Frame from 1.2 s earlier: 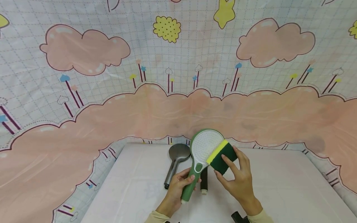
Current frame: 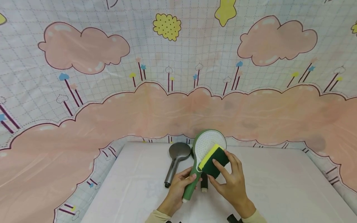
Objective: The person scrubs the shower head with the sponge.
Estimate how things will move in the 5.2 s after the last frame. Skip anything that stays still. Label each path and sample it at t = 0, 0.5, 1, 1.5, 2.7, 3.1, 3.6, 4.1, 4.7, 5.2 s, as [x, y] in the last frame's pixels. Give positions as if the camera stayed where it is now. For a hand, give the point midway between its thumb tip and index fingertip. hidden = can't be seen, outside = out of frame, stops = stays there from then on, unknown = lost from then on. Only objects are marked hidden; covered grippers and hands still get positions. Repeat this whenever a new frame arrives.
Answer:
green shower head: [201, 161] [206, 169] [201, 161] [201, 160] [199, 160] [199, 160] [197, 159] [196, 157] stops
yellow and green sponge: [214, 161] [218, 160] [218, 158] [227, 154] [219, 158] [221, 157] [213, 162] [209, 164] [205, 169] [203, 173]
right hand: [208, 168] [211, 166] [212, 165] [219, 160] [214, 165] [215, 164] [208, 169] [203, 172] [199, 176] [196, 181]

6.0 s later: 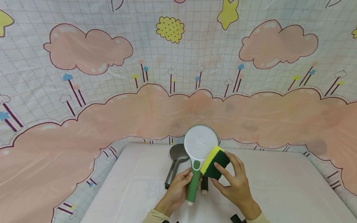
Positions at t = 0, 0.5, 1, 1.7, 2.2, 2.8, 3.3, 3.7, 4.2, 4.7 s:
green shower head: [197, 160] [198, 160] [199, 160] [197, 161] [197, 162] [196, 160] [192, 163] [188, 166] [188, 168] [193, 156]
yellow and green sponge: [215, 163] [216, 162] [218, 163] [214, 165] [216, 165] [223, 162] [225, 163] [224, 163] [225, 160] [223, 151]
left hand: [193, 169] [193, 169] [193, 171] [196, 176] [193, 172] [190, 169] [184, 173] [180, 174] [179, 177] [186, 166]
right hand: [210, 171] [210, 171] [213, 171] [209, 174] [211, 173] [219, 169] [220, 170] [220, 170] [221, 164] [219, 158]

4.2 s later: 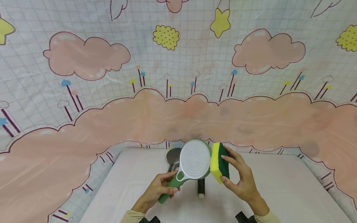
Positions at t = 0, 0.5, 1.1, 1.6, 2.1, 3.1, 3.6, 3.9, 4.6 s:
green shower head: [185, 171] [189, 159] [194, 151] [194, 153] [195, 152] [198, 154] [198, 155] stops
yellow and green sponge: [220, 162] [218, 153] [214, 154] [209, 158] [210, 159] [206, 171] [207, 172] [209, 169] [205, 178]
left hand: [175, 180] [182, 169] [187, 160] [192, 163] [189, 159] [190, 160] stops
right hand: [217, 166] [214, 160] [209, 160] [205, 164] [204, 165] [201, 178] [200, 178] [202, 175] [198, 185]

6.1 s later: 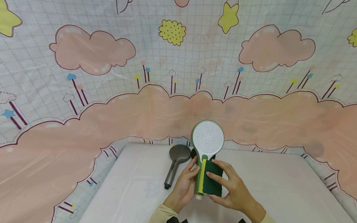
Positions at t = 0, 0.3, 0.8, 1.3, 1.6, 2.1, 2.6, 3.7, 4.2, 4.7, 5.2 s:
yellow and green sponge: [211, 177] [212, 173] [213, 170] [209, 178] [209, 181] [210, 177] [213, 172] [208, 182] [212, 175] [213, 173] [208, 179]
right hand: [203, 184] [205, 179] [207, 176] [203, 186] [202, 189] [204, 183] [206, 178] [200, 189] [204, 182] [206, 179] [201, 186]

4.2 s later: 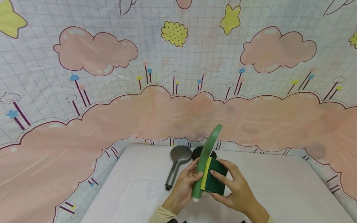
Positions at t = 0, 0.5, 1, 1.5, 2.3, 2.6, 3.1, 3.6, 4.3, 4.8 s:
yellow and green sponge: [214, 175] [216, 174] [211, 179] [210, 181] [213, 175] [214, 175] [210, 180] [213, 176] [218, 170] hidden
right hand: [207, 182] [208, 179] [204, 186] [202, 189] [206, 182] [207, 182] [203, 187] [206, 183] [211, 176] unknown

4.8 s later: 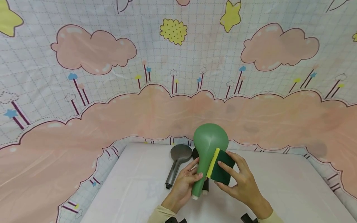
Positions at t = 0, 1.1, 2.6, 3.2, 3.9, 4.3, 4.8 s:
yellow and green sponge: hidden [209, 180] [222, 166] [219, 167] [211, 175] [208, 179] [210, 180]
left hand: [198, 165] [196, 160] [195, 169] [194, 169] [193, 164] [191, 162] [192, 161]

